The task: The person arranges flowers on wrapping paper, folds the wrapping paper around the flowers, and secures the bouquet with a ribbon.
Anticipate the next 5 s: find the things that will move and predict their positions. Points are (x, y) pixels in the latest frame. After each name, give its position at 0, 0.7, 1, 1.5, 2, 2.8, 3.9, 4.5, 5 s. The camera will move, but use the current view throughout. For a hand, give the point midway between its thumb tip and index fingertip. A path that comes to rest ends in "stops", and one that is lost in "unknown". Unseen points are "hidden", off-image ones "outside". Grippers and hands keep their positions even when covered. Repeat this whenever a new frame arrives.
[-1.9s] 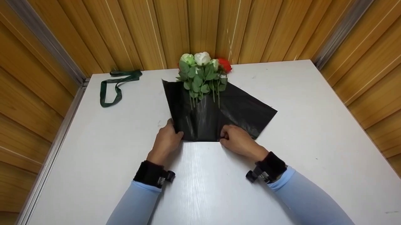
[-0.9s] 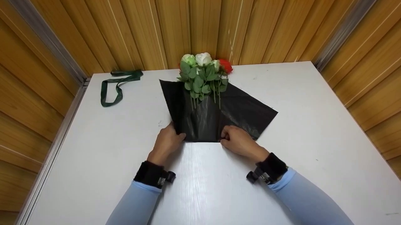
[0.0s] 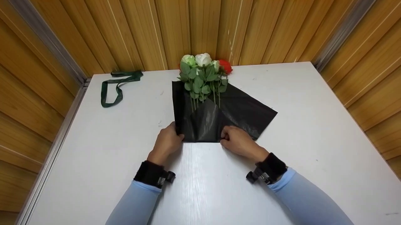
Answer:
black wrapping paper: (218, 114) (217, 115) (215, 113) (215, 110) (220, 106) (224, 107) (224, 108) (224, 108) (221, 107)
left hand: (184, 131) (184, 130) (186, 130) (187, 127) (204, 119) (215, 128) (207, 135) (204, 136) (201, 133)
right hand: (226, 142) (223, 140) (212, 132) (199, 127) (207, 123) (228, 120) (218, 131) (218, 133) (208, 136)

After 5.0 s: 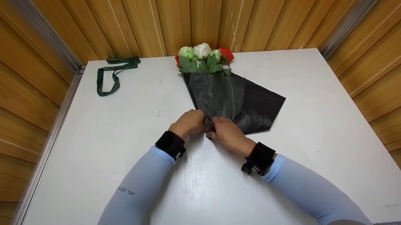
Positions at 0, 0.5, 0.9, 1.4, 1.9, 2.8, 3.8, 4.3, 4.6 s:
left hand: (207, 130) (207, 129) (203, 120) (199, 110) (203, 115) (195, 102) (201, 109) (198, 107) (193, 97)

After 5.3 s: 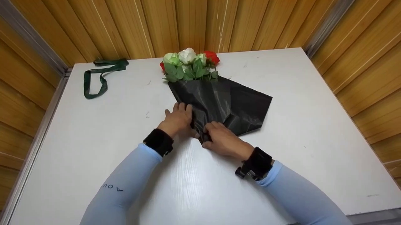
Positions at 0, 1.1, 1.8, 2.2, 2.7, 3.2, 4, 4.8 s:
left hand: (198, 124) (214, 151) (215, 149) (224, 152) (224, 151) (225, 145) (228, 133) (226, 131)
right hand: (208, 141) (221, 139) (229, 123) (228, 152) (260, 143) (254, 123) (258, 110) (243, 116)

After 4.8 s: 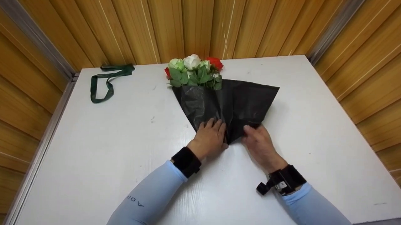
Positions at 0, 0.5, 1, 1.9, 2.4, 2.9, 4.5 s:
black wrapping paper: (220, 109) (206, 108) (200, 107) (196, 113) (197, 112) (197, 110) (201, 110)
left hand: (230, 136) (225, 135) (199, 129) (180, 115) (169, 106) unknown
right hand: (247, 121) (223, 122) (210, 126) (219, 156) (221, 157) (221, 158) (228, 161)

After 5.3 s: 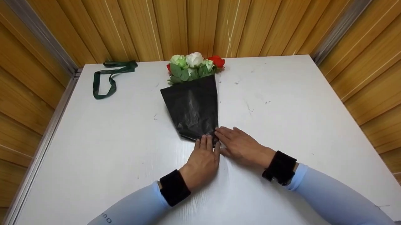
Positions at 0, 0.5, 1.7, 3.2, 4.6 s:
right hand: (223, 143) (224, 142) (223, 133) (224, 143) (220, 133)

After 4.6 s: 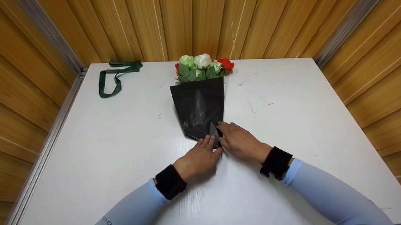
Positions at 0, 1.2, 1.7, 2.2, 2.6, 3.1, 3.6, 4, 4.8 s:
right hand: (223, 135) (222, 127) (218, 118) (220, 116) (224, 121) (226, 113) (227, 110) (226, 102) (228, 88)

